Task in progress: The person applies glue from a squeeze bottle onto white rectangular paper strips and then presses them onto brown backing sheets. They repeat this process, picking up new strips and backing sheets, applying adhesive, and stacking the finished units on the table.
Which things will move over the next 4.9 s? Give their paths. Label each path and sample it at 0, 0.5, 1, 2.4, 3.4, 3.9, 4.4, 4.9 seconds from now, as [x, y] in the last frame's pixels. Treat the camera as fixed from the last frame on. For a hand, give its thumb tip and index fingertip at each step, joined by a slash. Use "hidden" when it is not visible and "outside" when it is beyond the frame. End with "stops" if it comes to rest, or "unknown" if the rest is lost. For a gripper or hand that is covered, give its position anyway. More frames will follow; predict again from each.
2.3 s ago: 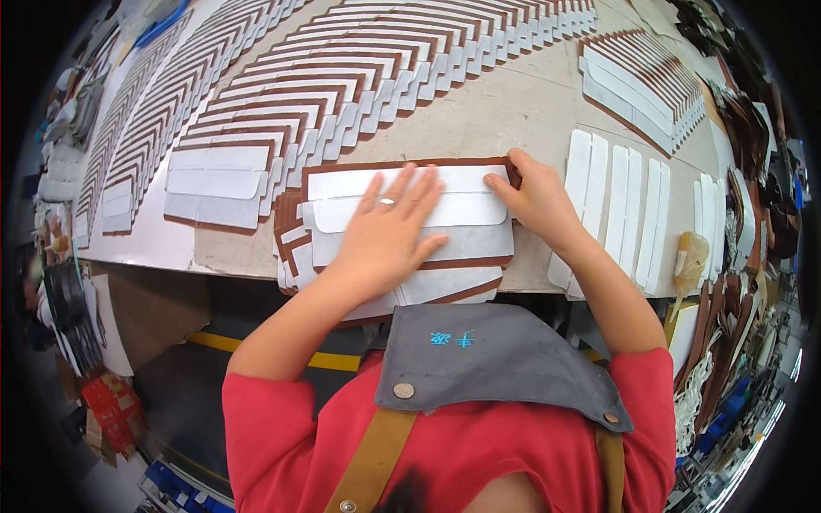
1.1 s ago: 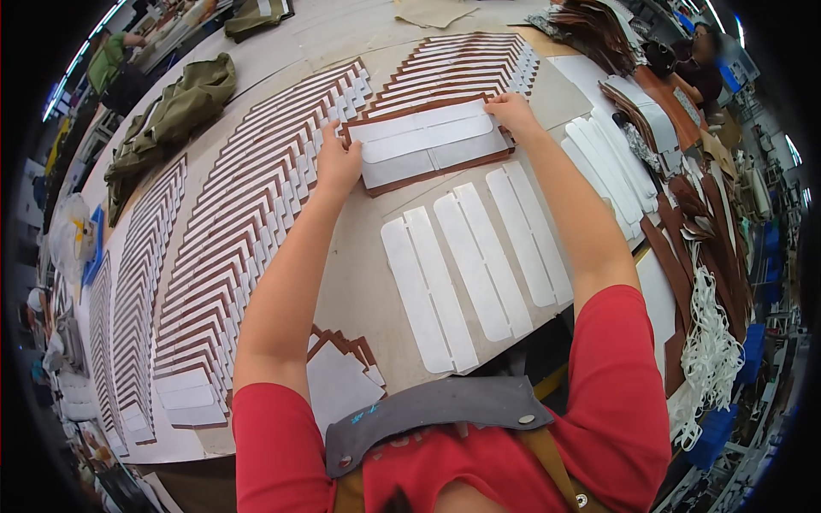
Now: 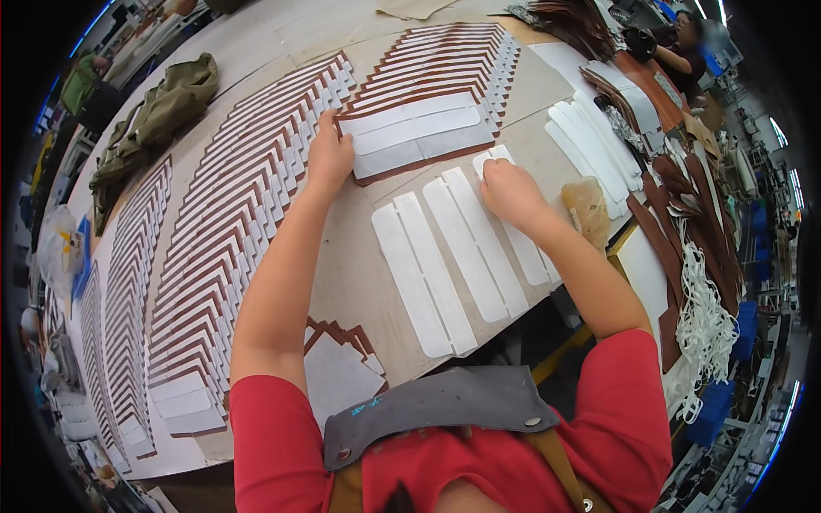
white slotted paper strip: [521, 224] [534, 229] [577, 169] [218, 397] [305, 401] [302, 403] [305, 399] [307, 397]
brown backing sheet with white lining: [341, 368] [341, 368] [341, 368] [341, 368] [357, 386] [360, 379] [355, 388] [349, 387]
left hand: [346, 136]/[333, 112] [352, 135]/[341, 116] [351, 138]/[337, 117] [241, 415]/[232, 402] [301, 447]/[284, 433] [302, 446]/[284, 431] [297, 449]/[281, 432] [282, 444]/[273, 433]
right hand: [489, 182]/[492, 181] [504, 179]/[507, 176] [595, 142]/[597, 142] [320, 302]/[317, 268] [373, 354]/[350, 344] [375, 352]/[351, 342] [372, 357]/[346, 343] [358, 336]/[339, 320]

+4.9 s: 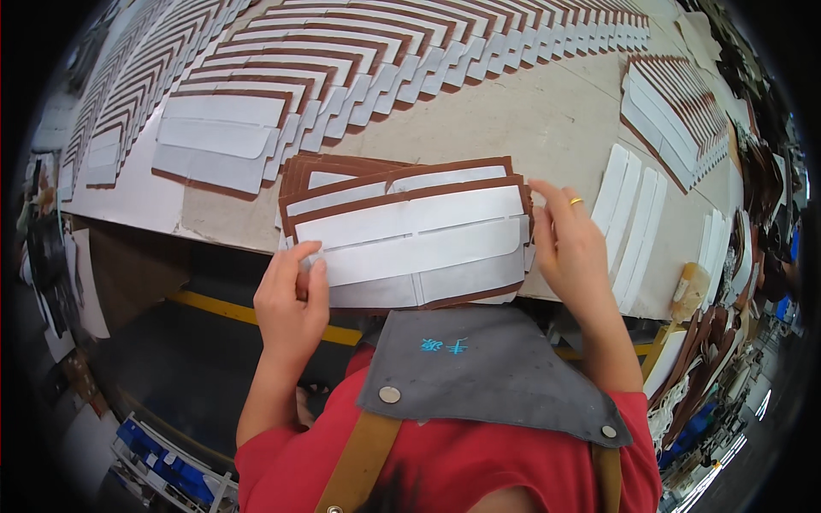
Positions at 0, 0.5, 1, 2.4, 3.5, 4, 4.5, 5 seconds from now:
white slotted paper strip: [413, 233] [411, 233] [413, 234] [412, 231] [405, 219] [415, 213] [441, 187] [648, 127]
brown backing sheet with white lining: [416, 248] [419, 248] [416, 253] [425, 242] [397, 230] [396, 218] [400, 196] [601, 122]
left hand: [320, 267]/[320, 246] [395, 265]/[406, 245] [394, 267]/[409, 246] [394, 267]/[414, 236] [291, 213]/[273, 181] [295, 218]/[254, 169] [312, 163]/[279, 118] [600, 61]/[609, 56]
right hand: [533, 220]/[531, 191] [438, 201]/[437, 188] [442, 217]/[432, 205] [446, 200]/[434, 180] [440, 260]/[415, 208] [526, 198]/[516, 153] [546, 186]/[541, 185] [690, 165]/[684, 157]

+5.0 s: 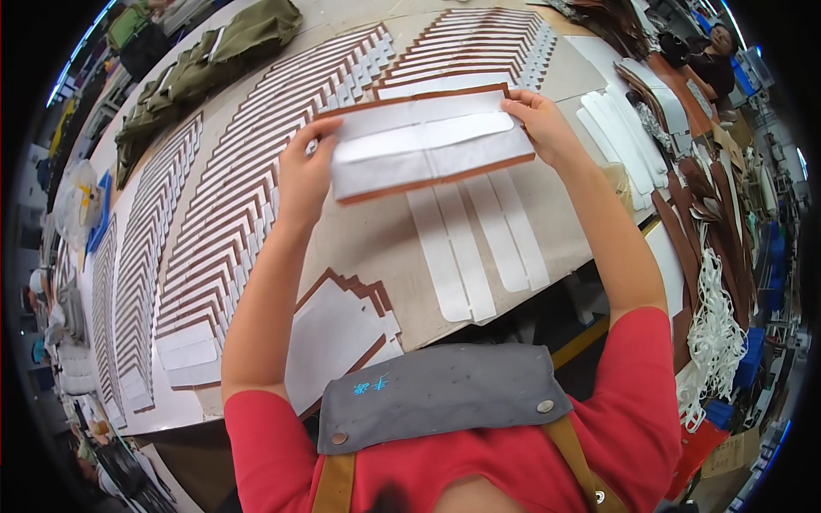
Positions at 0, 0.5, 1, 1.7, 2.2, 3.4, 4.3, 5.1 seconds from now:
white slotted paper strip: [425, 126] [447, 96] [447, 98] [443, 102] [445, 102] hidden [427, 114] [427, 114]
brown backing sheet with white lining: [430, 142] [451, 108] [452, 111] [448, 116] [448, 117] hidden [426, 129] [426, 129]
white slotted paper strip: [507, 231] [505, 233] [503, 227] [569, 232] [572, 231] [355, 169] [323, 344] [334, 343]
brown backing sheet with white lining: [331, 336] [331, 336] [331, 336] [331, 336] [331, 336] [331, 336] [331, 336] [283, 366]
left hand: [332, 138]/[338, 123] [379, 93]/[386, 86] [377, 100]/[382, 94] [379, 112]/[372, 92] [376, 111]/[361, 93] [320, 292]/[352, 273] [290, 406]/[272, 413] [295, 405]/[276, 386]
right hand: [502, 100]/[495, 98] [474, 181]/[478, 176] [487, 194]/[487, 187] [579, 179]/[583, 180] [589, 180]/[593, 177] [434, 180]/[438, 172] [373, 312]/[365, 277] [376, 308]/[352, 298]

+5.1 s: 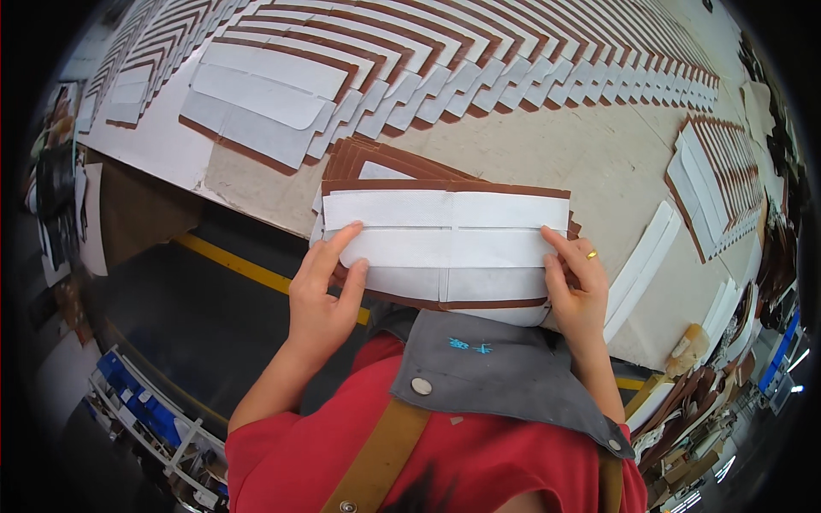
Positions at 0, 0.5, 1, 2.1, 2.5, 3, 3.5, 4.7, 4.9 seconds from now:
white slotted paper strip: [450, 228] [456, 228] [452, 228] [449, 221] [449, 220] [457, 229] [455, 221] [542, 169] [624, 105]
brown backing sheet with white lining: [448, 246] [461, 244] [442, 248] [441, 228] [438, 227] [440, 227] [448, 220] [447, 134] [465, 40]
white slotted paper strip: [644, 267] [644, 267] [644, 267] [644, 267] [644, 267] [644, 267] [644, 267] [644, 267] [614, 267]
left hand: [357, 265]/[356, 226] [367, 264]/[361, 223] [346, 253]/[352, 215] [413, 245]/[422, 225] [409, 242]/[421, 206] [422, 200]/[427, 183] [354, 188]/[338, 148] [439, 114]/[433, 61] [529, 39]/outside
right hand: [550, 260]/[545, 231] [553, 261]/[547, 233] [546, 263]/[547, 222] [483, 196]/[486, 178] [480, 191]/[488, 182] [502, 214]/[514, 205] [480, 216]/[481, 190] [652, 238]/[647, 235] [632, 218]/[638, 219]

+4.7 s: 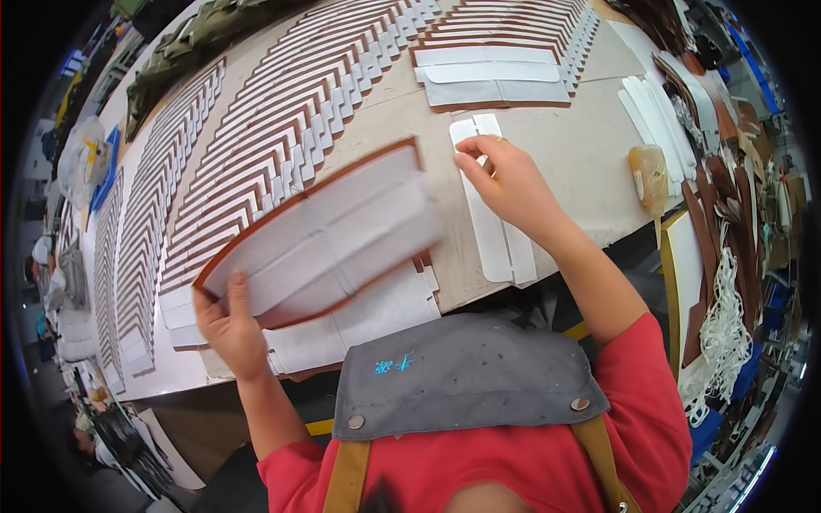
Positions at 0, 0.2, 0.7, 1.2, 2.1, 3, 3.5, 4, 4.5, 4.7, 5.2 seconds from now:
white slotted paper strip: [321, 231] [274, 174] [448, 31] outside [477, 71] [474, 74] [478, 73] [476, 71] [479, 71] stops
brown backing sheet with white lining: [328, 240] [284, 182] [450, 47] [448, 16] [479, 85] [478, 89] [481, 87] [478, 87] [482, 86] stops
white slotted paper strip: [495, 212] [491, 207] [528, 179] [514, 182] [656, 224] [650, 228] [647, 232] stops
left hand: [233, 274]/[216, 254] [185, 250]/[167, 233] [325, 23]/[328, 10] outside [411, 62]/[396, 53] [408, 60]/[388, 50] [406, 72]/[387, 46] [407, 74]/[387, 49] [408, 71]/[396, 52] [415, 76]/[408, 66] [415, 74]/[408, 70]
right hand: [457, 164]/[463, 162] [459, 162]/[467, 155] [537, 147]/[536, 147] [478, 143]/[480, 140] [669, 190]/[667, 190] [667, 197]/[667, 196] [665, 205]/[664, 204] stops

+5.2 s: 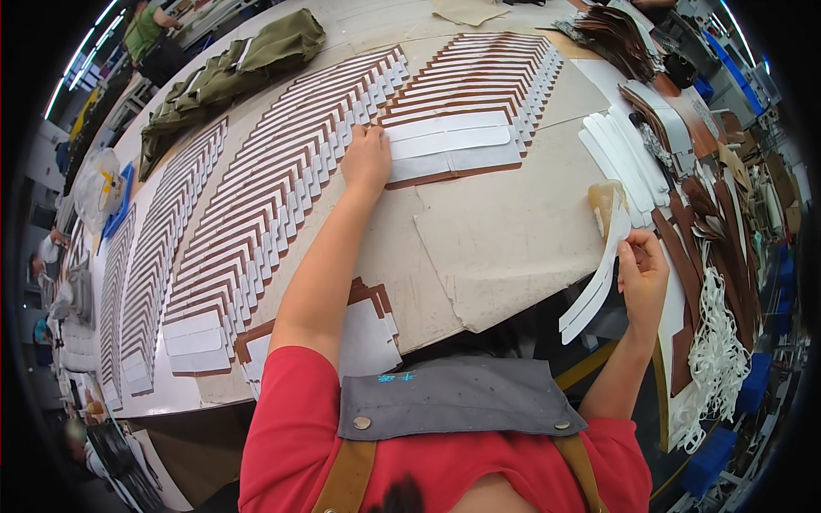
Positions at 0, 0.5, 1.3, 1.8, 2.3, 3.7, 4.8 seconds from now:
white slotted paper strip: [603, 269] [576, 149] [309, 274] [317, 336] [316, 346] stops
brown backing sheet with white lining: [349, 336] [349, 336] [349, 336] [349, 336] [350, 358] stops
left hand: [386, 139]/[381, 135] [405, 201]/[401, 201] [269, 314]/[268, 310] [269, 379]/[255, 379] [269, 378]/[266, 359] [268, 378]/[266, 358] [327, 366]/[325, 350]
right hand: [621, 242]/[621, 240] [601, 182]/[600, 166] [379, 217]/[369, 205] [397, 326]/[404, 286] [392, 343]/[377, 327] [389, 344]/[371, 316] [327, 321]/[322, 315]

